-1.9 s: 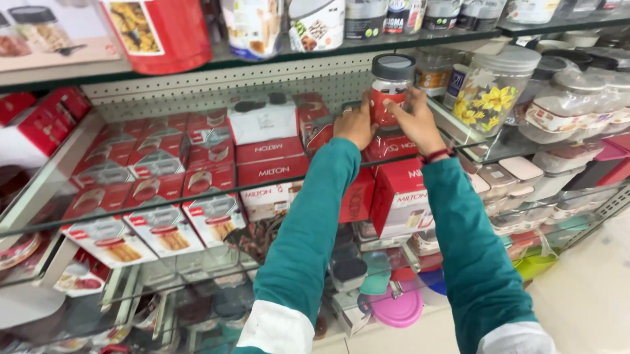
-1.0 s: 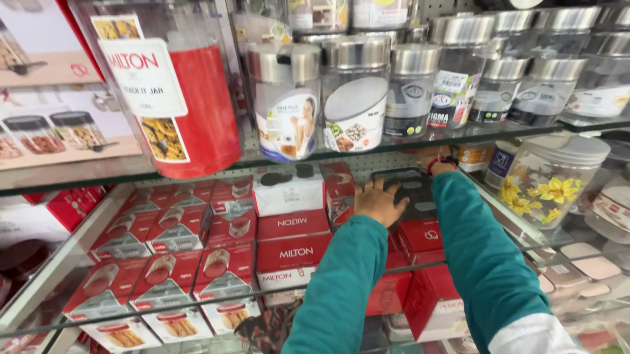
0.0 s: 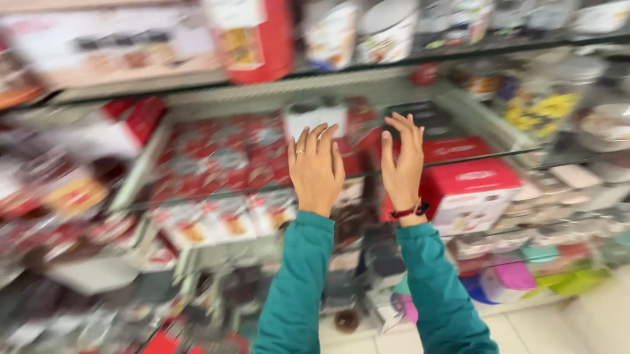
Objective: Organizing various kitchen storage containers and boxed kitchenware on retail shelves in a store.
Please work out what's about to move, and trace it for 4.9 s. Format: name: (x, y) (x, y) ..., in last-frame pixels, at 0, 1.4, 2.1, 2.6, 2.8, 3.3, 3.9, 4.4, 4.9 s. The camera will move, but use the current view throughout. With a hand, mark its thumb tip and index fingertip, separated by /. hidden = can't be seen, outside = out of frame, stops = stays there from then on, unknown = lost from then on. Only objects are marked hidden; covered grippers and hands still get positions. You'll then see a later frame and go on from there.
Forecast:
grey-lidded jar with red label: hidden outside outside (238, 300) (261, 283) (265, 275) (272, 263) (283, 263) (294, 262)
dark patterned cloth: (304, 237) (304, 237) (304, 237) (315, 226) (319, 224) (245, 260) (298, 258) (307, 269) (319, 240)
left hand: (333, 147)/(332, 129) outside outside (222, 292)/(228, 277) (247, 274)/(247, 256) (240, 250)/(236, 241) (301, 277)/(268, 258) (322, 280)/(283, 250) (312, 264)/(276, 247)
right hand: (386, 133)/(387, 120) outside (165, 340)/(175, 352) (303, 238)/(317, 223) (307, 233)/(326, 208) (250, 280)/(246, 249) (294, 271)/(296, 251) (318, 283)/(316, 263) (321, 255)/(319, 240)

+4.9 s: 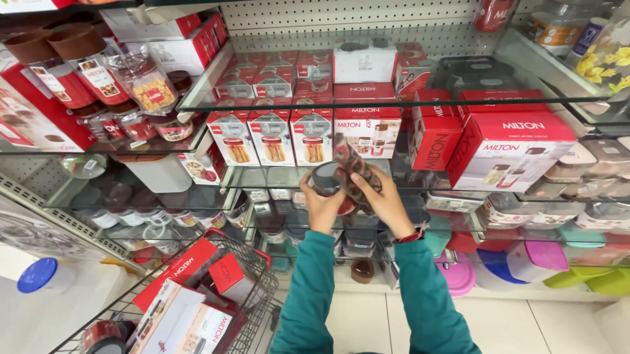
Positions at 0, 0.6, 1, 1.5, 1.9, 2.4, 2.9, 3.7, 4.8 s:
grey-lidded jar with red label: (330, 184) (336, 171) (314, 172) (430, 133) (518, 49) (496, 31) (470, 30) hidden hidden
dark patterned cloth: (354, 172) (378, 184) (378, 170) (375, 165) stops
left hand: (346, 186)/(316, 171) (363, 179)/(320, 156) (333, 175)/(289, 159) (454, 140)/(406, 99) (528, 60)/(489, 32) (512, 27)/(477, 15) (465, 23)/(462, 22) (467, 27)/(461, 26) (227, 276)/(211, 264)
right hand: (354, 178)/(354, 168) (389, 177)/(380, 170) (354, 171)/(365, 153) (466, 137)/(463, 128) (542, 66)/(551, 44) (506, 46)/(510, 35) (494, 33)/(503, 24) (499, 37)/(510, 27) (243, 258)/(236, 241)

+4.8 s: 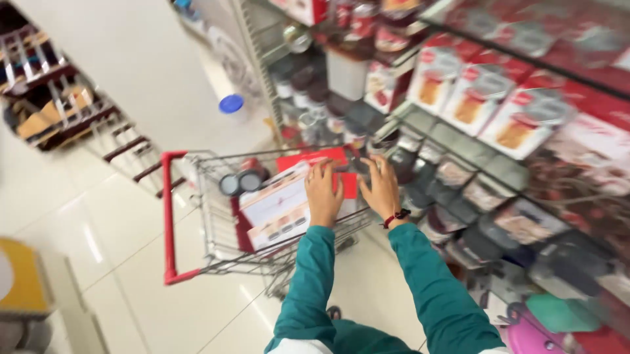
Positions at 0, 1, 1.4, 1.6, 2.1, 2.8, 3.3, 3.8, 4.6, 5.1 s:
dark patterned cloth: (586, 192) (586, 192) (586, 192) (586, 192) (586, 192) (540, 133) (522, 153) (507, 155) (472, 160) (470, 161)
red and white Milton jar-set box: (281, 218) (285, 206) (299, 178) (323, 164) (424, 152) (470, 158) (494, 170) (529, 170) (511, 175) (512, 174)
left hand: (340, 180)/(335, 162) (253, 216)/(247, 227) (266, 180)/(260, 186) (295, 165)/(276, 139) (395, 173)/(378, 119) (431, 186)/(413, 136) (457, 205)/(431, 159) (484, 210)/(459, 161) (447, 175)/(434, 162) (443, 182)/(434, 168)
right hand: (360, 176)/(364, 158) (320, 201)/(322, 206) (345, 164)/(353, 163) (389, 147)/(384, 158) (512, 160)/(494, 177) (556, 141)/(570, 144) (512, 161)/(530, 159) (510, 169)/(527, 166) (467, 181)/(483, 160) (473, 180)/(485, 166)

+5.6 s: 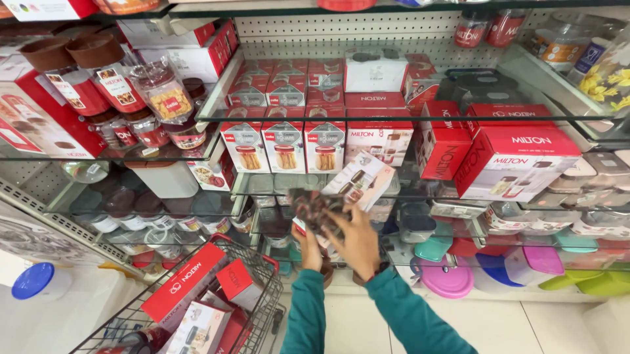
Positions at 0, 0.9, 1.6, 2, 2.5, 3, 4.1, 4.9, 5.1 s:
dark patterned cloth: (318, 210) (355, 164) (350, 160) (373, 192) (402, 161) (391, 142) (424, 149) (355, 159) (324, 164)
red and white Milton jar-set box: (346, 197) (343, 218) (344, 213) (353, 206) (377, 186) (384, 177) (364, 179) stops
left hand: (306, 224)/(298, 218) (313, 239)/(348, 244) (315, 235)/(353, 238) (320, 230)/(316, 231) (396, 217)/(356, 153) (408, 191)/(361, 153) (407, 215)/(418, 188) (340, 191)/(308, 169) (328, 194)/(304, 173)
right hand: (331, 224)/(335, 208) (358, 182)/(362, 167) (355, 175)/(359, 162) (381, 216)/(391, 199) (410, 178)/(410, 170) (401, 164)/(403, 140) (432, 165)/(445, 151) (339, 171)/(346, 157) (315, 173)/(320, 159)

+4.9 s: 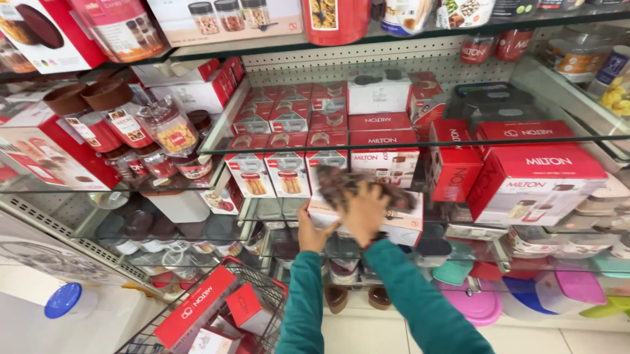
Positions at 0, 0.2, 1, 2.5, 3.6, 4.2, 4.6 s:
dark patterned cloth: (354, 190) (323, 195) (406, 200) (405, 194) stops
red and white Milton jar-set box: (369, 213) (367, 212) (358, 186) (312, 212) (289, 76) (288, 72) (299, 70)
left hand: (340, 221)/(308, 200) (329, 224)/(305, 203) (373, 207)/(326, 175) (280, 263)/(233, 235) (259, 94)/(236, 78) (277, 88)/(271, 71) (278, 87)/(263, 70)
right hand: (337, 203)/(345, 189) (313, 204)/(319, 191) (412, 204)/(419, 197) (403, 200)/(403, 187) (330, 88)/(348, 68) (302, 86)/(300, 67) (333, 74)/(344, 64)

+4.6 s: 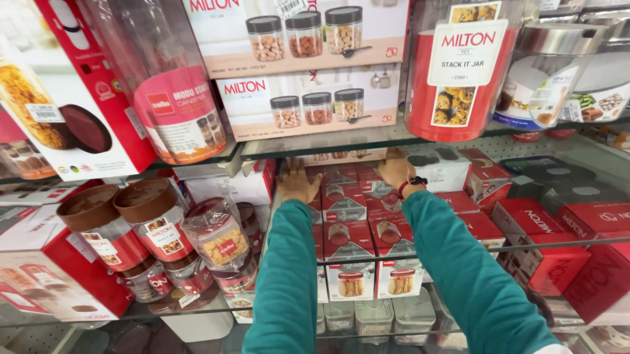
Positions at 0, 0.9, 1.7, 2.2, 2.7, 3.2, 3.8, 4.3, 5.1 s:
dark patterned cloth: (539, 307) (539, 307) (539, 307) (539, 307) (539, 307) (539, 307) (494, 322) (499, 298) outside
red and white Milton jar-set box: (340, 156) hidden hidden hidden hidden hidden (353, 163) stops
red and white Milton jar-set box: outside outside outside outside outside outside (428, 335) (440, 345) (458, 333)
left hand: (320, 175)/(300, 157) outside outside outside outside outside (372, 348)/(359, 335) outside/(378, 346) outside/(382, 346)
right hand: (379, 160)/(388, 150) outside outside outside outside (507, 334)/(494, 316) (499, 345)/(513, 336) (500, 302)/(506, 287) outside/(443, 342)

